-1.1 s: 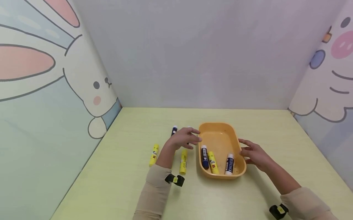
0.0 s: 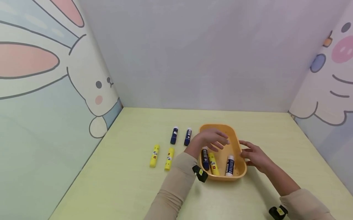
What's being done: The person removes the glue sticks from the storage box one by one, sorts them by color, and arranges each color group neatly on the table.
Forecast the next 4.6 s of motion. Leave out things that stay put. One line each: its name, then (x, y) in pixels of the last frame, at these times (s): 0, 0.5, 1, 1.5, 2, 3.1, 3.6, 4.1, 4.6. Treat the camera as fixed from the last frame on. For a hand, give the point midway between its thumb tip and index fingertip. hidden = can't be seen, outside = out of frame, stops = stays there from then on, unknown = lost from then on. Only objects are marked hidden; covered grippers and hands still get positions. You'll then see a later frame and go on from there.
blue glue stick with white ends: (230, 166) (230, 166) (230, 166) (230, 167) (231, 166) (228, 156) (227, 151) (221, 146) (206, 143)
left hand: (231, 142) (233, 146) (232, 155) (235, 160) (236, 160) (236, 149) (235, 144) (229, 138) (211, 135)

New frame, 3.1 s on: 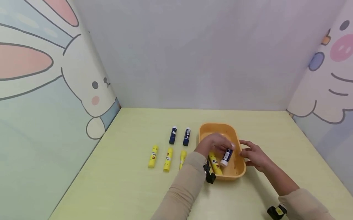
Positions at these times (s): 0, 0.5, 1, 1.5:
blue glue stick with white ends: (227, 156) (226, 151) (221, 145) (205, 143)
left hand: (235, 149) (234, 144) (229, 138) (210, 135)

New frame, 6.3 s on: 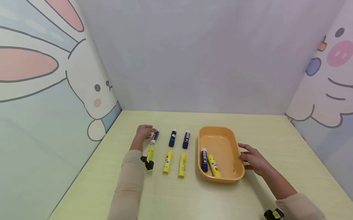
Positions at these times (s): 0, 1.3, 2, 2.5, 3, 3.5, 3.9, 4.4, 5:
left hand: (153, 129) (152, 137) (150, 135) (155, 126) (172, 126) (191, 128) (206, 134) (218, 142) (226, 146)

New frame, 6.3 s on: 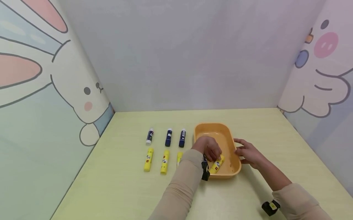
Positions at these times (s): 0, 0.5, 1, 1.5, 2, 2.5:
yellow glue stick: (217, 164) (218, 166) (218, 166) (218, 157) (215, 152) (207, 151)
left hand: (223, 159) (223, 164) (225, 164) (225, 154) (222, 149) (213, 147)

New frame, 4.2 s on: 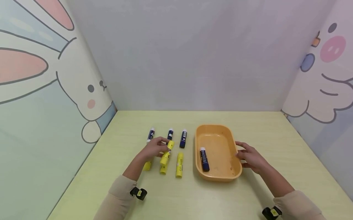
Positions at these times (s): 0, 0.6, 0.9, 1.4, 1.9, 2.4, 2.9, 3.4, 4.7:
yellow glue stick: (167, 153) (151, 154) (145, 154) (136, 156) (131, 155) (133, 156) (133, 156) (136, 157) (132, 157)
left hand: (169, 147) (152, 148) (145, 149) (136, 150) (131, 150) (133, 151) (133, 151) (132, 153) (129, 149)

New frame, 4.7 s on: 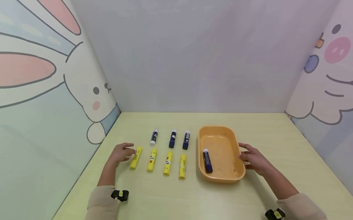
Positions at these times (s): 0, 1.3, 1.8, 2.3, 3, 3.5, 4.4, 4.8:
left hand: (133, 150) (162, 143) (172, 143) (186, 142) (204, 140) (215, 142) (225, 142) (221, 140)

